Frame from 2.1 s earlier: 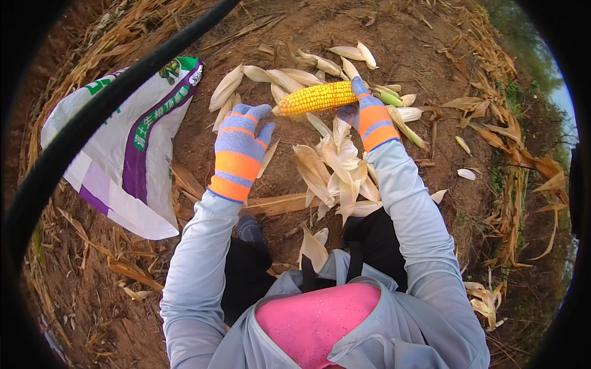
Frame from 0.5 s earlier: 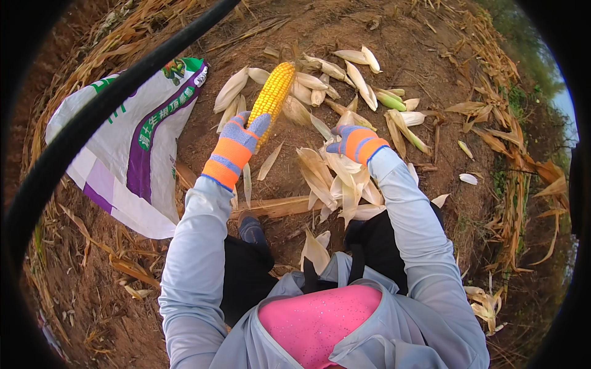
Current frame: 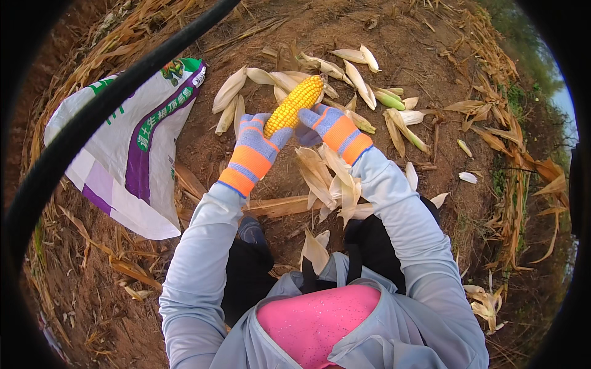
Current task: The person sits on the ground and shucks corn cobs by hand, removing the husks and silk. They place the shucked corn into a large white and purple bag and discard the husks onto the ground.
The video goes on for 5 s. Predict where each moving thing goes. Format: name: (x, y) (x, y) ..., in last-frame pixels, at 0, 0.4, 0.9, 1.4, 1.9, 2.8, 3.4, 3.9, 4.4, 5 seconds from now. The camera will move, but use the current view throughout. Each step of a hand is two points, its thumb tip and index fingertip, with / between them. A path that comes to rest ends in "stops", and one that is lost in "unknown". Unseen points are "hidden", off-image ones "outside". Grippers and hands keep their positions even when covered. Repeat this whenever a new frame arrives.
yellow shucked corn cob: (292, 107) (291, 106) (259, 96) (280, 104) (280, 107) (280, 110) (287, 105) (265, 97) (279, 105) (310, 100)
left hand: (288, 134)/(270, 119) (284, 132)/(267, 116) (244, 111)/(247, 116) (260, 116)/(270, 126) (263, 117)/(272, 128) (261, 116)/(271, 129) (273, 117)/(275, 121) (248, 106)/(261, 119) (258, 111)/(270, 128) (275, 116)/(292, 120)
right hand: (302, 108)/(297, 115) (304, 121)/(302, 122) (333, 138)/(342, 124) (301, 106)/(290, 104) (281, 132)/(286, 137) (307, 106)/(301, 117) (293, 119)/(293, 127) (308, 165)/(315, 156) (301, 122)/(299, 125) (322, 87)/(309, 95)

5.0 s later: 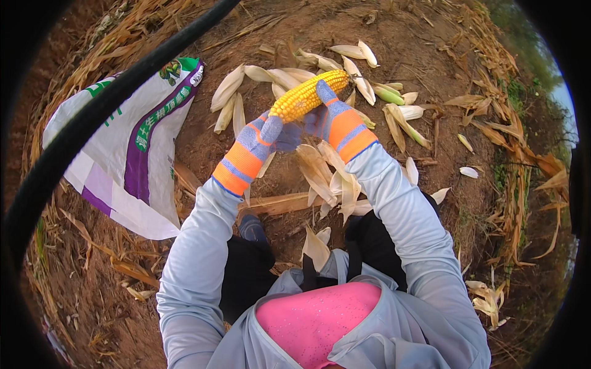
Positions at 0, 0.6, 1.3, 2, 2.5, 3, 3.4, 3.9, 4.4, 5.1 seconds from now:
yellow shucked corn cob: (307, 97) (310, 97) (312, 100) (284, 99) (287, 100) (287, 96) (298, 99) (285, 102) (276, 96) (284, 109)
left hand: (272, 113)/(289, 117) (312, 162)/(304, 159) (282, 123)/(265, 98) (258, 108)/(266, 111) (262, 109)/(268, 110) (253, 105)/(268, 108) (261, 113)/(255, 106) (282, 124)/(270, 120) (264, 115)/(264, 116) (274, 133)/(260, 119)
right hand: (319, 83)/(306, 91) (325, 86)/(312, 94) (323, 91)/(314, 99) (300, 128)/(304, 126) (286, 142)/(286, 133) (302, 111)/(294, 113) (298, 107)/(290, 109) (287, 120)/(285, 125) (304, 129)/(312, 122) (319, 94)/(306, 103)

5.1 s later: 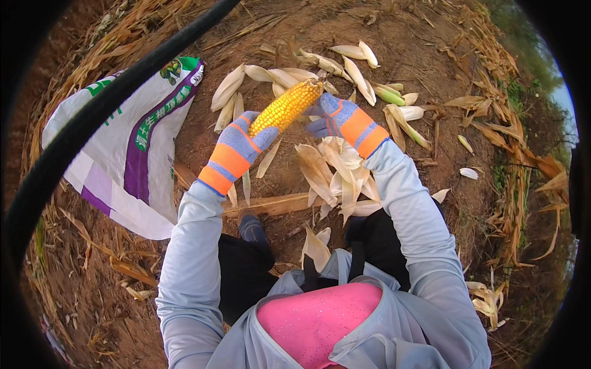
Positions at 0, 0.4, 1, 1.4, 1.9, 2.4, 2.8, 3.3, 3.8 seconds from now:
yellow shucked corn cob: (285, 109) (286, 108) (279, 106) (296, 111) (291, 112) (282, 103) (294, 106) (287, 96) (273, 98)
left hand: (275, 133)/(261, 119) (277, 134)/(261, 114) (269, 133)/(251, 105) (291, 138)/(273, 107) (277, 125)/(274, 127) (270, 120)/(262, 114) (284, 128)/(269, 109) (268, 113)/(267, 109) (247, 104)/(260, 117)
right hand: (321, 94)/(307, 103) (304, 114)/(304, 124) (307, 117)/(303, 113) (314, 99)/(301, 105) (306, 111)/(304, 118) (328, 101)/(323, 104) (313, 105)/(306, 117) (316, 140)/(317, 131) (317, 126)/(321, 113)

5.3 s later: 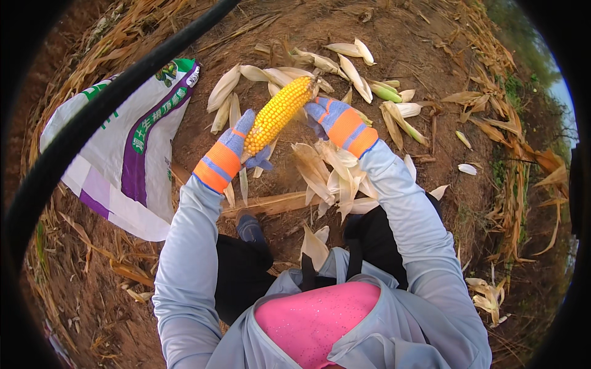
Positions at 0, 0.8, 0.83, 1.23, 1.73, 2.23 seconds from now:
left hand: (250, 113)/(268, 137) (244, 108)/(265, 130) (246, 108)/(266, 129) (243, 109)/(263, 131) (254, 113)/(273, 128) (269, 130)/(256, 118)
right hand: (308, 115)/(310, 115) (291, 132)/(289, 128) (287, 133)/(285, 128) (314, 134)/(315, 121) (304, 102)/(296, 108) (308, 123)/(316, 114)

